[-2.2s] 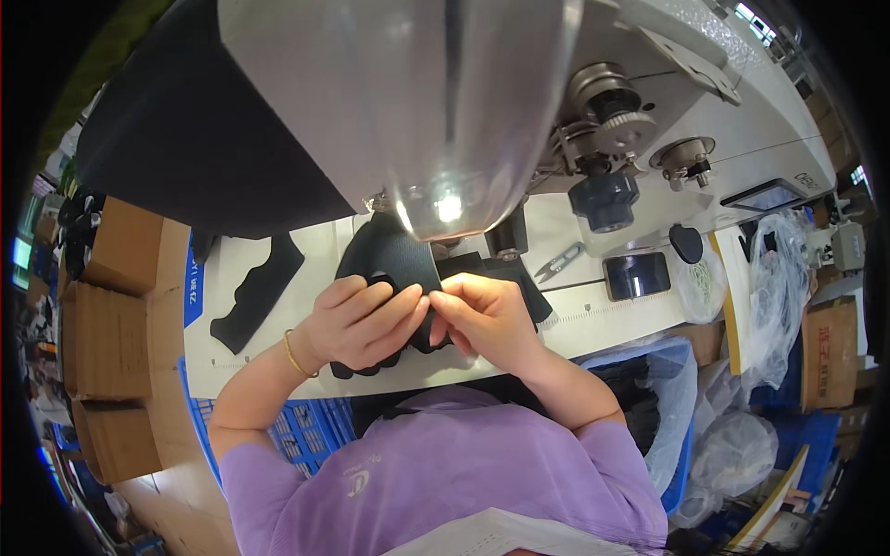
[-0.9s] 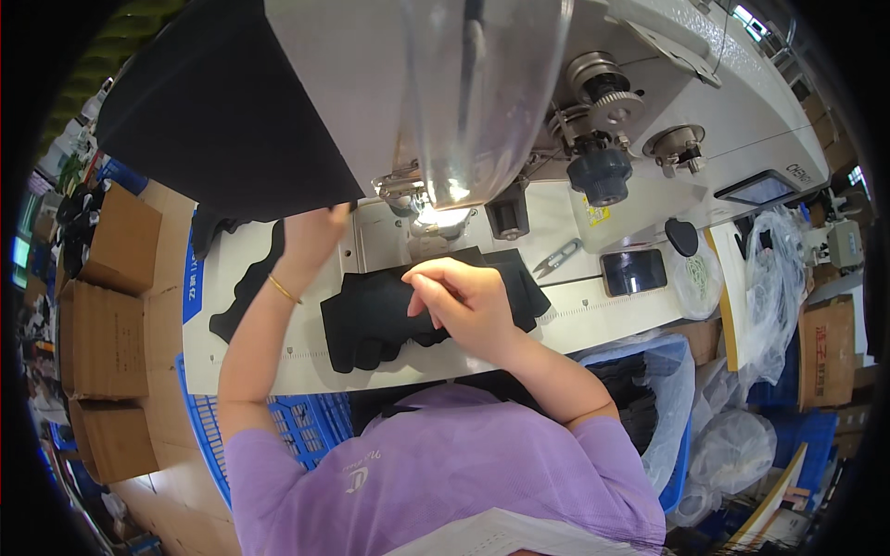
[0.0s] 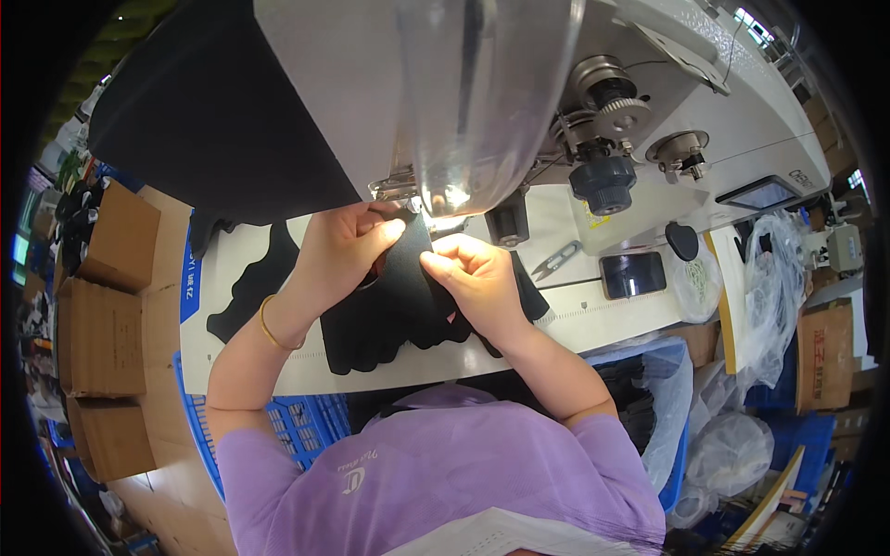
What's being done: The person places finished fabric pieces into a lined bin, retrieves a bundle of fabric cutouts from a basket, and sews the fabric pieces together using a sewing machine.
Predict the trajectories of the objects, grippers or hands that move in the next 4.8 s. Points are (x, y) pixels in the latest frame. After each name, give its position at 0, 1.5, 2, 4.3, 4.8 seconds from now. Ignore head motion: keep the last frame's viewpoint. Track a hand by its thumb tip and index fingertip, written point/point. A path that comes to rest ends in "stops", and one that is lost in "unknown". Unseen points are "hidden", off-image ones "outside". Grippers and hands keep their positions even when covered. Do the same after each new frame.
black scalloped fabric piece: (398, 278) (349, 213) (347, 233) (258, 284) (258, 284)
black scalloped fabric piece: (417, 331) (417, 331) (417, 331) (351, 217) (327, 228)
left hand: (396, 224)/(398, 227) (385, 224)/(390, 206) (320, 205)/(318, 194) (387, 223)/(397, 211) (320, 217)/(319, 204)
right hand: (427, 258)/(425, 262) (443, 268)/(435, 272) (482, 293)/(494, 269) (423, 265)/(414, 276) (387, 333)/(373, 320)

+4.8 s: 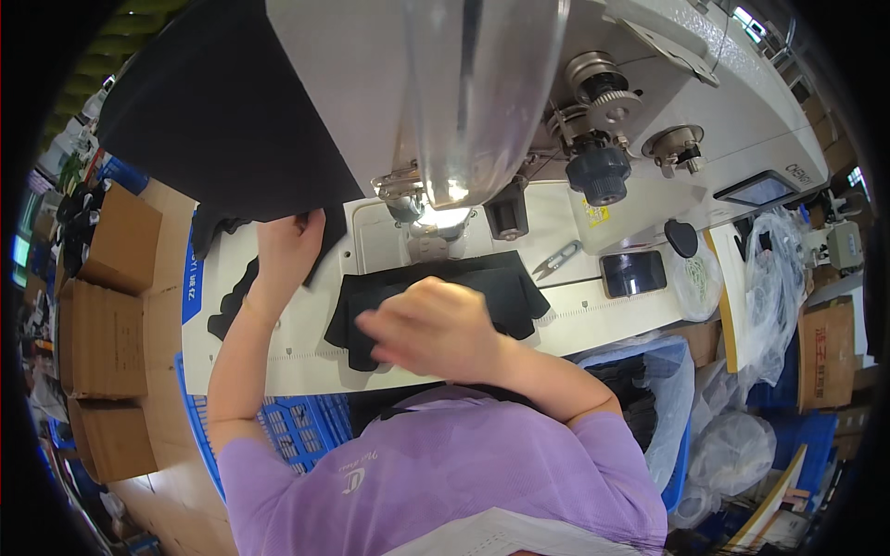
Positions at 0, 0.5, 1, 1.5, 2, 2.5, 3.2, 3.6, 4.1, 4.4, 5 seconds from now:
black scalloped fabric piece: (325, 229) (398, 284) (395, 279) (386, 236) (348, 217) (364, 223) (282, 251) (262, 279) stops
black scalloped fabric piece: (382, 299) (382, 299) (382, 299) (382, 299) (382, 299) (382, 299) (382, 299) (462, 311) (379, 283) (390, 263) (386, 249)
left hand: (319, 218)/(318, 205) (389, 234)/(391, 232) (384, 222)/(384, 218) (392, 283)/(408, 257) (382, 229)/(398, 209) (375, 220)/(378, 201) (268, 213)/(258, 212) (457, 312)/(457, 276) (384, 255)/(381, 249) (403, 220)/(403, 208) (393, 297)/(409, 281)
right hand: (386, 333)/(372, 320) (420, 270)/(415, 273) (423, 258)/(420, 271) (430, 259)/(423, 288) (431, 254)/(418, 270) (479, 290)/(495, 272) (491, 300)/(510, 275) (490, 293)/(493, 275) (429, 288)/(421, 291) (429, 256)/(423, 269) (437, 281)/(427, 301)

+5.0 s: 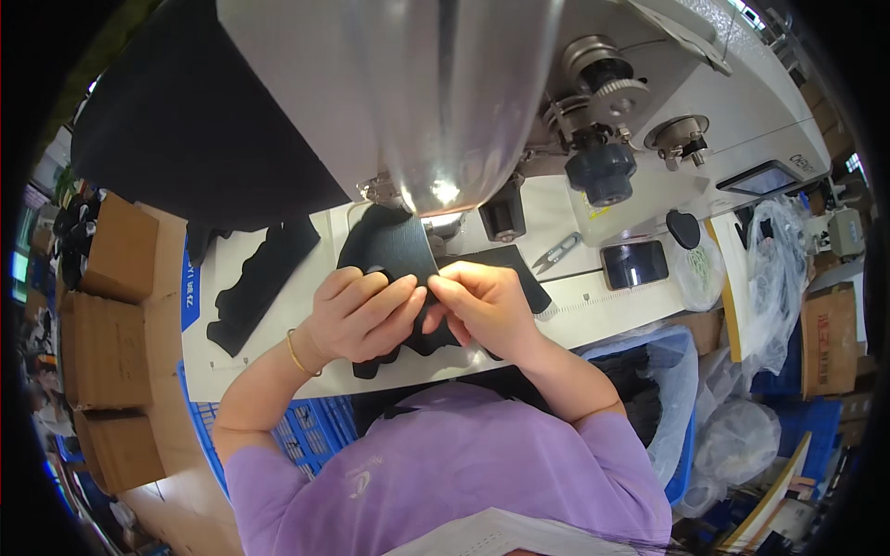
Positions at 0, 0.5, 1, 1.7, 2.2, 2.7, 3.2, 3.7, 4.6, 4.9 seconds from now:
black scalloped fabric piece: (384, 250) (360, 221) (346, 219) (394, 288) (396, 281) (389, 240) (359, 212) (372, 218) (257, 285) (257, 285)
black scalloped fabric piece: (424, 334) (424, 334) (424, 334) (424, 334) (424, 334) (424, 334) (424, 334) (424, 334) (443, 321) (338, 285)
left hand: (393, 297)/(408, 281) (388, 244)/(399, 227) (349, 215)/(347, 200) (395, 224)/(393, 224) (391, 215)/(395, 214) (406, 300)/(416, 282) (379, 242)/(397, 216) (366, 214)/(365, 195) (471, 310)/(476, 281) (343, 254)/(336, 246)
right hand: (437, 280)/(428, 301) (422, 249)/(413, 270) (420, 270)/(410, 275) (414, 276)/(410, 286) (417, 264)/(418, 279) (430, 279)/(425, 298) (424, 245)/(413, 264) (476, 279)/(489, 264) (484, 300)/(495, 292) (512, 251)/(486, 253)

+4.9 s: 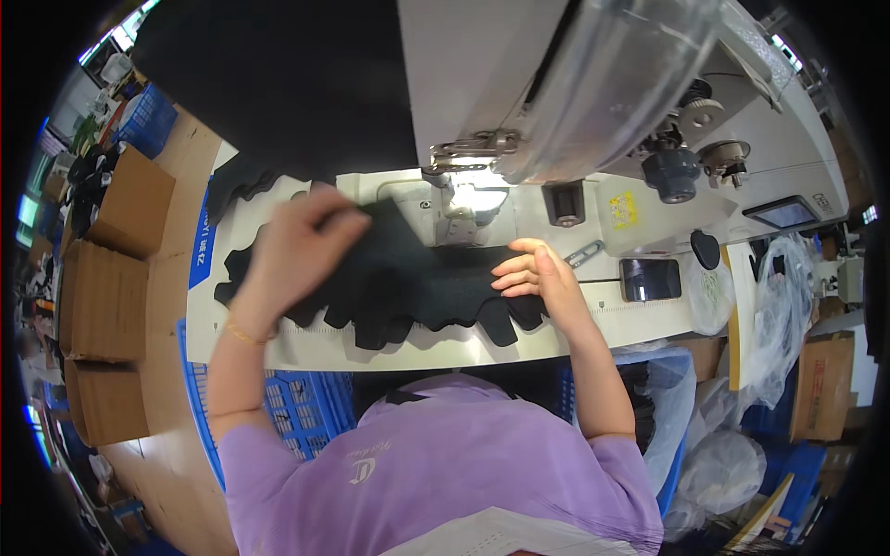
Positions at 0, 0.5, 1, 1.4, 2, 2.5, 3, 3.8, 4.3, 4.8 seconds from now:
black scalloped fabric piece: (364, 257) (417, 248) (424, 234) (420, 222) (390, 187) (364, 187) (408, 233) (426, 253) (425, 210) (391, 184)
left hand: (371, 227)/(364, 219) (430, 203)/(430, 186) (423, 195)/(426, 175) (429, 282)/(447, 264) (419, 207)/(434, 192) (368, 180)/(361, 169) (395, 246)/(389, 187) (424, 190)/(426, 187) (423, 258)/(441, 242) (408, 204)/(428, 187)
right hand: (538, 247)/(510, 247) (455, 250)/(451, 262) (456, 231)/(454, 252) (469, 262)/(454, 278) (458, 239)/(442, 251) (430, 284)/(420, 272) (442, 293)/(448, 283) (453, 233)/(447, 232) (460, 250)/(456, 276) (456, 237)/(442, 252)

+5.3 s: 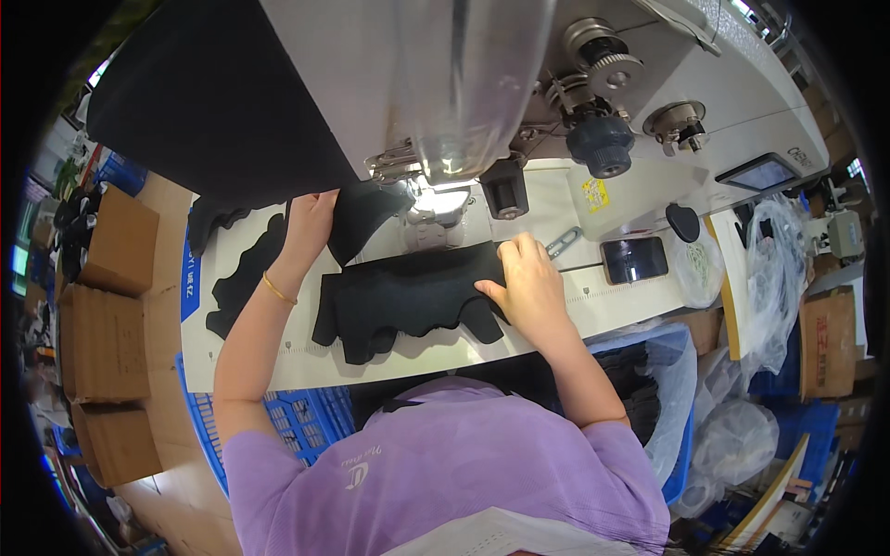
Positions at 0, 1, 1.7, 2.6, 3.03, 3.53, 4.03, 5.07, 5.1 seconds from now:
black scalloped fabric piece: (362, 213) (259, 270) stops
black scalloped fabric piece: (414, 296) (442, 300) (256, 242) (397, 242) (389, 229) (366, 197) (334, 200) (401, 265) (402, 266)
left hand: (333, 185)/(333, 188) (468, 296)/(468, 254) (241, 211)/(245, 199) (393, 196)/(392, 192) (401, 283)/(411, 264) (389, 222)/(398, 207) (338, 193)/(332, 186) (401, 207)/(392, 224) (399, 207)/(390, 224)
right hand: (485, 287)/(503, 260) (483, 285)/(480, 263) (484, 274)/(488, 257) (427, 239)/(422, 254) (433, 265)/(422, 284) (422, 236)/(409, 251) (392, 296)/(382, 285) (419, 242)/(408, 248) (418, 243)/(407, 248)

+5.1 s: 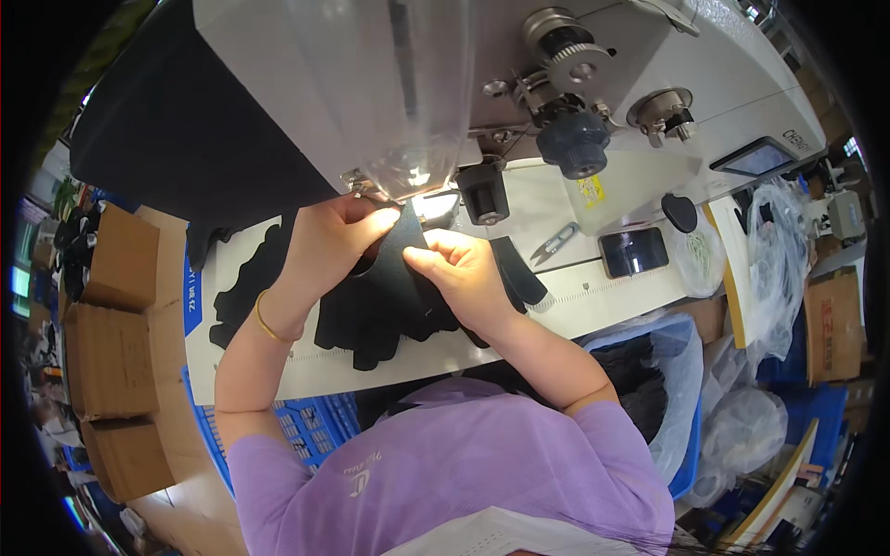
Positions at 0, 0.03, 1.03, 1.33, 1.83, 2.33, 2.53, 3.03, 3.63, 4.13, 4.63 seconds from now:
black scalloped fabric piece: (389, 275) (390, 276) (346, 208) (340, 203) (359, 217) (258, 287) stops
black scalloped fabric piece: (394, 314) (394, 314) (394, 314) (394, 314) (394, 314) (398, 289) (374, 273) (378, 255) (373, 247) (406, 242) (404, 235)
left hand: (391, 214)/(383, 231) (389, 214)/(381, 231) (368, 237)/(387, 212) (368, 220)/(382, 199) (327, 186)/(329, 204) (372, 258)/(375, 241) (393, 231)/(393, 224) (385, 207)/(385, 200) (389, 282)/(407, 270) (397, 253)/(401, 244) (397, 254)/(397, 245)
right hand: (410, 249)/(400, 254) (410, 249)/(399, 255) (415, 235)/(405, 257) (420, 245)/(410, 266) (467, 283)/(485, 255) (439, 290)/(444, 270) (424, 254)/(421, 255) (413, 241)/(408, 255) (415, 303)/(409, 263) (417, 264)/(421, 247) (418, 247)/(428, 232)

